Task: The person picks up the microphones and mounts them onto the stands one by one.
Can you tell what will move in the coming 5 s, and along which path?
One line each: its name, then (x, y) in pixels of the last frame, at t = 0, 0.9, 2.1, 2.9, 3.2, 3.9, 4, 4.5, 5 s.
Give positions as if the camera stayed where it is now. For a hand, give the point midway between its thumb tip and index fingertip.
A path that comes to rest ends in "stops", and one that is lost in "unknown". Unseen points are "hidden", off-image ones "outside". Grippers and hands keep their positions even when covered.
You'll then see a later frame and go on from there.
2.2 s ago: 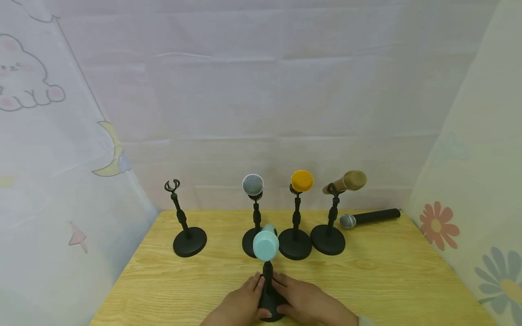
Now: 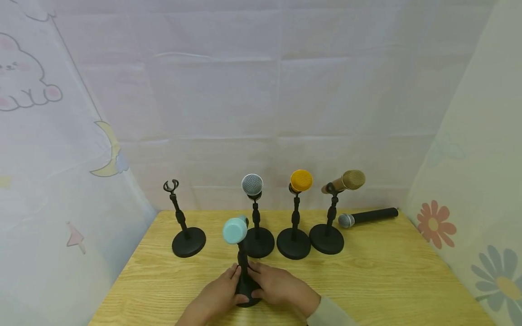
black stand with mint green microphone: (242, 257) (236, 252) (226, 244) (220, 236) (219, 233) (218, 227) (218, 225) (219, 222) (219, 220)
left hand: (250, 285) (244, 279) (235, 270) (229, 261) (228, 259) (227, 251) (227, 250) (227, 246) (227, 244)
right hand: (253, 285) (247, 279) (238, 270) (232, 261) unknown

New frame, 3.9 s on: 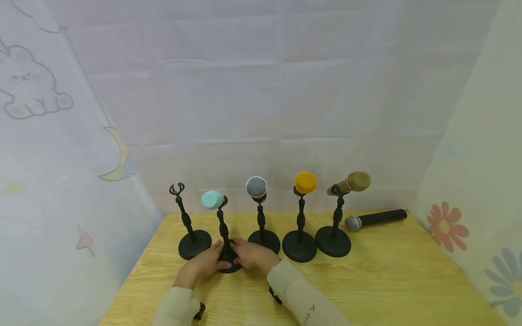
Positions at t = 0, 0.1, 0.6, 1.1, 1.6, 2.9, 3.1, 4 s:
left hand: (232, 254) (232, 253) (232, 249) (232, 247) (232, 245) (217, 252) (209, 253) (198, 249)
right hand: (236, 254) (236, 253) (236, 250) (236, 247) (237, 246) (256, 255) (270, 257) (315, 254)

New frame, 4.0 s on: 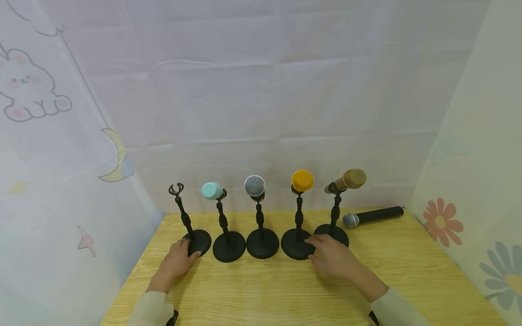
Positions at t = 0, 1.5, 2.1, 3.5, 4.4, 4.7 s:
black microphone stand with round base: (186, 221) (186, 220) (186, 220) (186, 229) (186, 237) (187, 241)
black microphone with silver mesh head: (374, 216) (374, 216) (371, 217) (381, 227) (395, 216) (400, 217)
left hand: (198, 248) (198, 242) (198, 242) (200, 251) (201, 260) (202, 264)
right hand: (313, 251) (376, 226) (381, 221) (384, 228) (395, 218) (397, 217)

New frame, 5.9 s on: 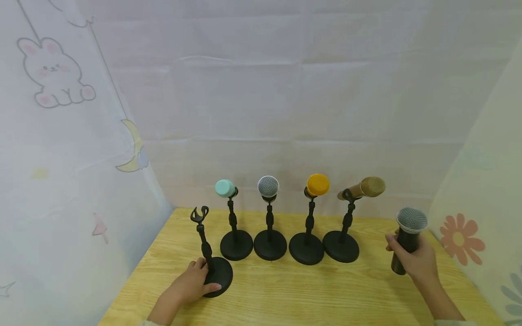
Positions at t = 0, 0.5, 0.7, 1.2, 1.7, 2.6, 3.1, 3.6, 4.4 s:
black microphone stand with round base: (206, 250) (217, 254) (220, 256) (233, 260) (246, 264) (261, 268) (274, 273) (282, 274) (295, 278)
black microphone with silver mesh head: (407, 239) (399, 241) (396, 242) (385, 242) (377, 242) (363, 241) (358, 241) (351, 239) (333, 237)
left hand: (219, 277) (228, 283) (232, 284) (244, 288) (257, 292) (271, 298) (282, 303) (290, 305) (302, 307)
right hand: (398, 237) (387, 243) (383, 244) (375, 245) (368, 244) (354, 239) (347, 240) (337, 241) (320, 230)

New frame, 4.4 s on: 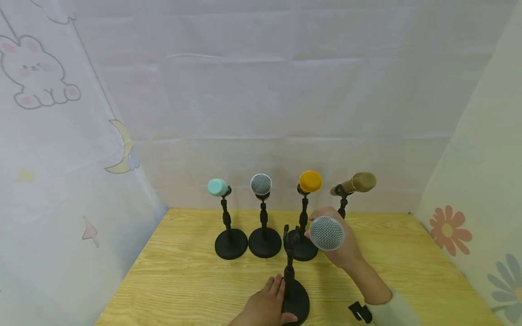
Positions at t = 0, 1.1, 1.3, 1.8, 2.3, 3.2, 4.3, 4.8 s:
black microphone with silver mesh head: (326, 234) (308, 236) (304, 237) (304, 240) (301, 243) (304, 244) (302, 243) (297, 249)
right hand: (313, 227) (298, 223) (294, 224) (293, 225) (294, 225) (298, 226) (298, 233) (294, 241)

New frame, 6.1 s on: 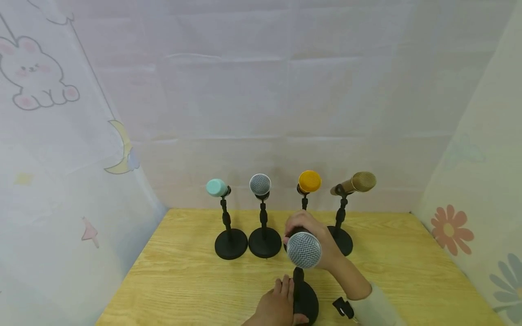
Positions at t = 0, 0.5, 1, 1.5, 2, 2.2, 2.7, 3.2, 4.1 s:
right hand: (291, 237) (292, 237) (291, 236) (292, 243) (292, 244) (292, 245) (296, 244) (322, 255) (306, 305)

